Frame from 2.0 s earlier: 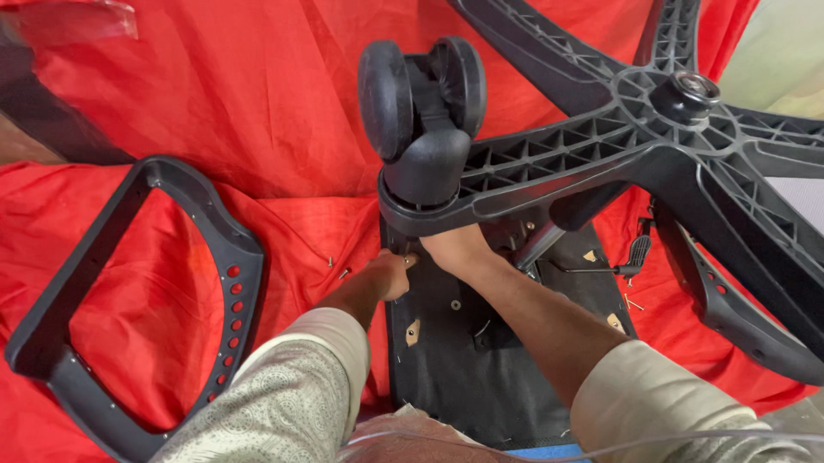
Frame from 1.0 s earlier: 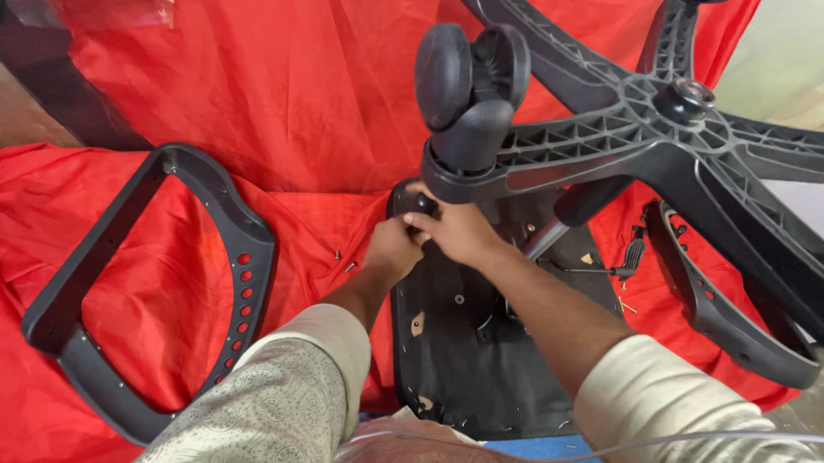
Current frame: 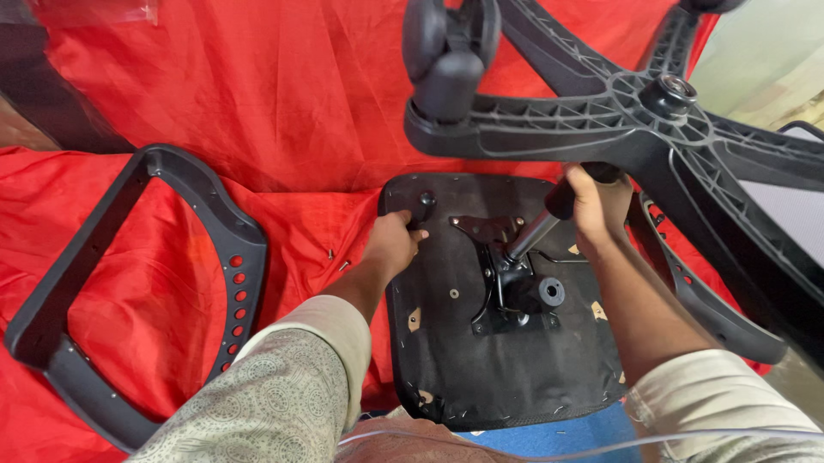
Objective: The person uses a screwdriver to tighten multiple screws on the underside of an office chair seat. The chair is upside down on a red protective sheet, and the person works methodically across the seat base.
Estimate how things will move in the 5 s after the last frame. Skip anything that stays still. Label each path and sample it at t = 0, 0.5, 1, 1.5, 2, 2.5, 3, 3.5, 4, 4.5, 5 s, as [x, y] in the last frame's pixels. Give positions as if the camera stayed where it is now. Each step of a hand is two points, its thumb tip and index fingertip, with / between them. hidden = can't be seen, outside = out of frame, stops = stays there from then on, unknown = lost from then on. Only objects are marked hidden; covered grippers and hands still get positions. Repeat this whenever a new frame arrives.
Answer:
left hand: [424, 232]/[414, 228] [427, 232]/[419, 222] [427, 230]/[420, 217] [428, 230]/[423, 216] [391, 256]/[407, 243] [391, 261]/[408, 249] [388, 261]/[407, 245] [396, 256]/[404, 245] [395, 257]/[404, 244] [390, 261]/[403, 245] [385, 266]/[404, 240]
right hand: [569, 163]/[575, 161] [573, 159]/[584, 159] [503, 223]/[535, 229] [417, 201]/[436, 185] [419, 202]/[422, 182] [406, 207]/[407, 176] [407, 204]/[410, 176] [422, 197]/[432, 182] [416, 202]/[428, 189] [411, 211]/[415, 195] [398, 219]/[405, 195]

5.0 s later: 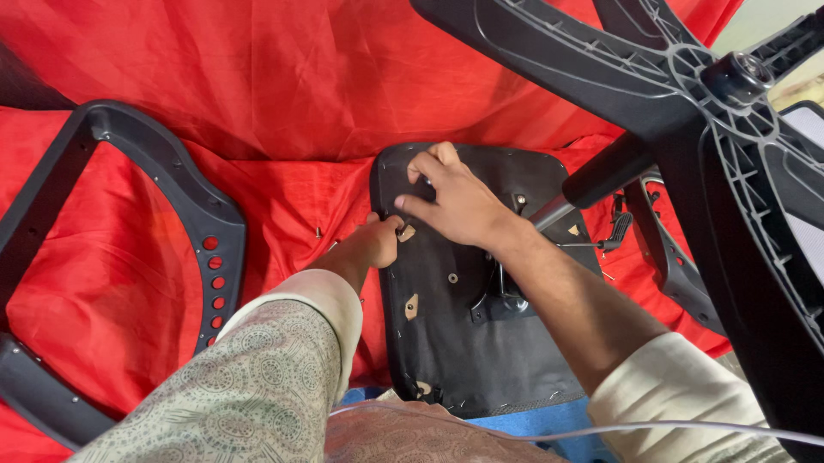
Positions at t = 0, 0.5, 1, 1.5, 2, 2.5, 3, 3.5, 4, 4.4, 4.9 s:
black-handled screwdriver: [420, 198] [421, 198] [424, 195] [428, 199] [425, 198] [422, 195] [423, 193] [425, 203] [433, 200] [437, 206] [421, 204]
left hand: [383, 253]/[402, 224] [384, 251]/[397, 229] [384, 252]/[398, 232] [385, 249]/[398, 227] [383, 242]/[401, 228] [381, 242]/[403, 230] [392, 240]/[408, 232] [393, 242]/[403, 233] [392, 240]/[405, 228] [405, 236]/[404, 227] [382, 247]/[399, 223]
right hand: [409, 206]/[417, 179] [424, 206]/[410, 181] [425, 203]/[414, 158] [426, 194]/[427, 163] [422, 192]/[419, 164] [421, 198]/[414, 167] [424, 200]/[416, 165] [421, 215]/[417, 191] [440, 205]/[422, 170] [432, 204]/[448, 185] [408, 209]/[403, 190]

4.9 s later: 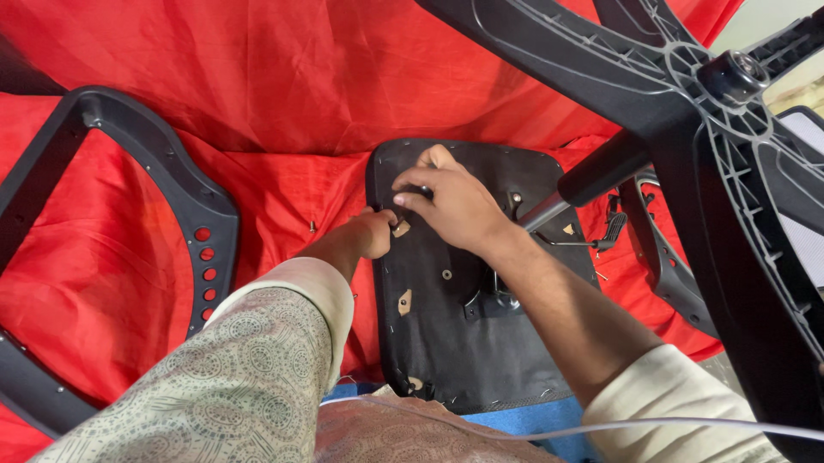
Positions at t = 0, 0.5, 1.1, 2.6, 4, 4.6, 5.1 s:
left hand: [378, 243]/[395, 220] [378, 244]/[398, 219] [380, 247]/[396, 224] [393, 230]/[393, 234] [377, 249]/[396, 228] stops
right hand: [403, 202]/[398, 184] [413, 200]/[413, 173] [421, 207]/[417, 181] [404, 198]/[411, 175] [406, 196]/[409, 165] [405, 195]/[408, 173] [399, 201]/[405, 183]

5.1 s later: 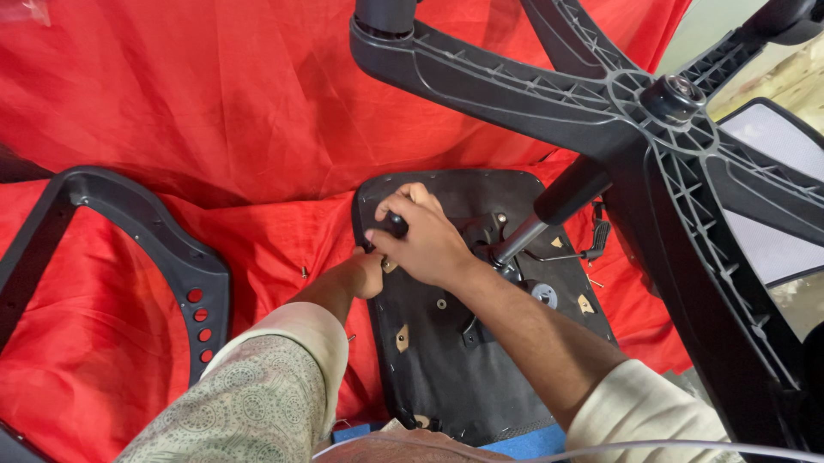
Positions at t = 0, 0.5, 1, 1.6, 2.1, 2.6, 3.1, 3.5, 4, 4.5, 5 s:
black-handled screwdriver: [393, 229] [391, 231] [389, 228] [389, 233] [389, 235] [394, 233] [399, 226] [405, 226] [400, 227] [395, 235] [412, 234]
left hand: [370, 282]/[384, 259] [375, 283]/[384, 275] [369, 284]/[389, 256] [371, 284]/[389, 257] [375, 284]/[387, 257] [374, 283]/[388, 254] [373, 277]/[389, 251] [371, 278]/[394, 251] [370, 276]/[397, 255] [375, 277]/[391, 251] [379, 274]/[386, 253]
right hand: [380, 239]/[384, 221] [383, 244]/[377, 216] [383, 238]/[375, 203] [374, 239]/[380, 220] [375, 248]/[374, 224] [393, 238]/[379, 216] [397, 228]/[384, 196] [400, 220]/[401, 195] [389, 227]/[392, 199] [385, 247]/[379, 219] [409, 238]/[410, 214]

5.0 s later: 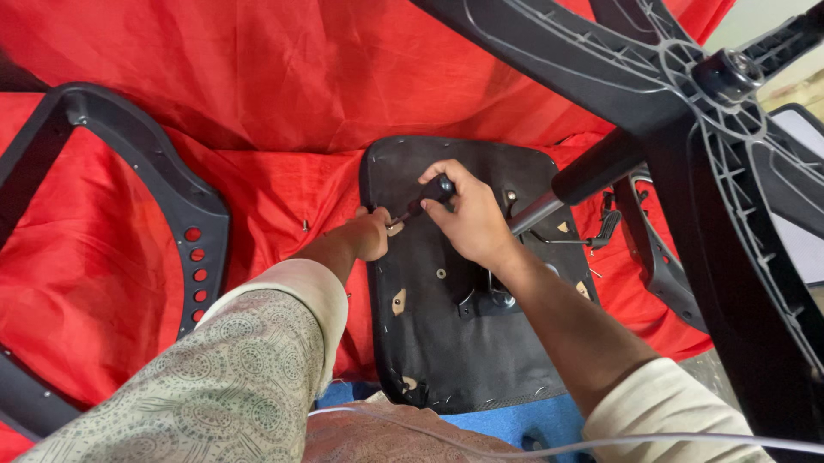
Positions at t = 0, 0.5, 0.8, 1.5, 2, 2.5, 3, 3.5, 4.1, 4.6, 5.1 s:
right hand: [422, 202]/[426, 177] [424, 193]/[439, 168] [432, 194]/[444, 181] [420, 193]/[437, 170] [439, 211]/[440, 187] [439, 204]/[448, 185] [434, 202]/[443, 182] [406, 211]/[408, 166] [413, 208]/[397, 188] [418, 198]/[429, 177] [420, 197]/[429, 180]

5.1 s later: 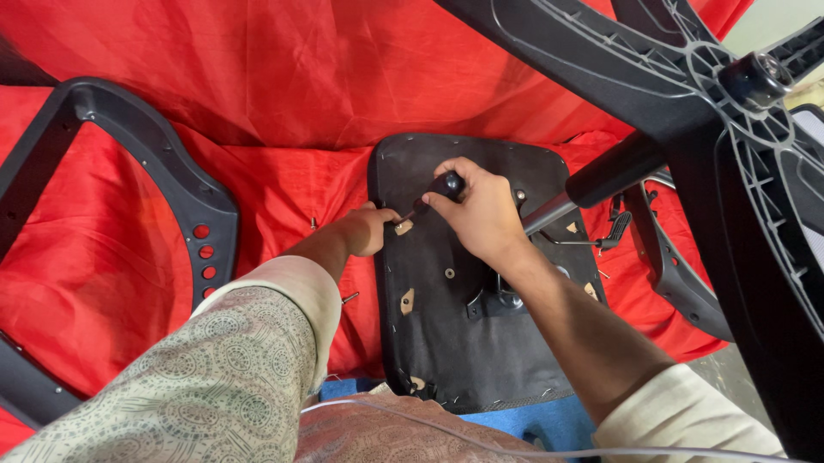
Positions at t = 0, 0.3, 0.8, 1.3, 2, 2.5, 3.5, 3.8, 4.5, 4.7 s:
black-handled screwdriver: [433, 194] [428, 203] [430, 198] [430, 197] [430, 202] [431, 202] [428, 210] [434, 206] [424, 223] [429, 221]
right hand: [427, 198]/[437, 181] [432, 214]/[418, 196] [419, 209]/[433, 167] [426, 192]/[442, 178] [422, 205]/[431, 179] [413, 210]/[428, 188] [438, 225]/[428, 196] [422, 211]/[443, 193] [433, 220]/[446, 186] [433, 214]/[445, 188]

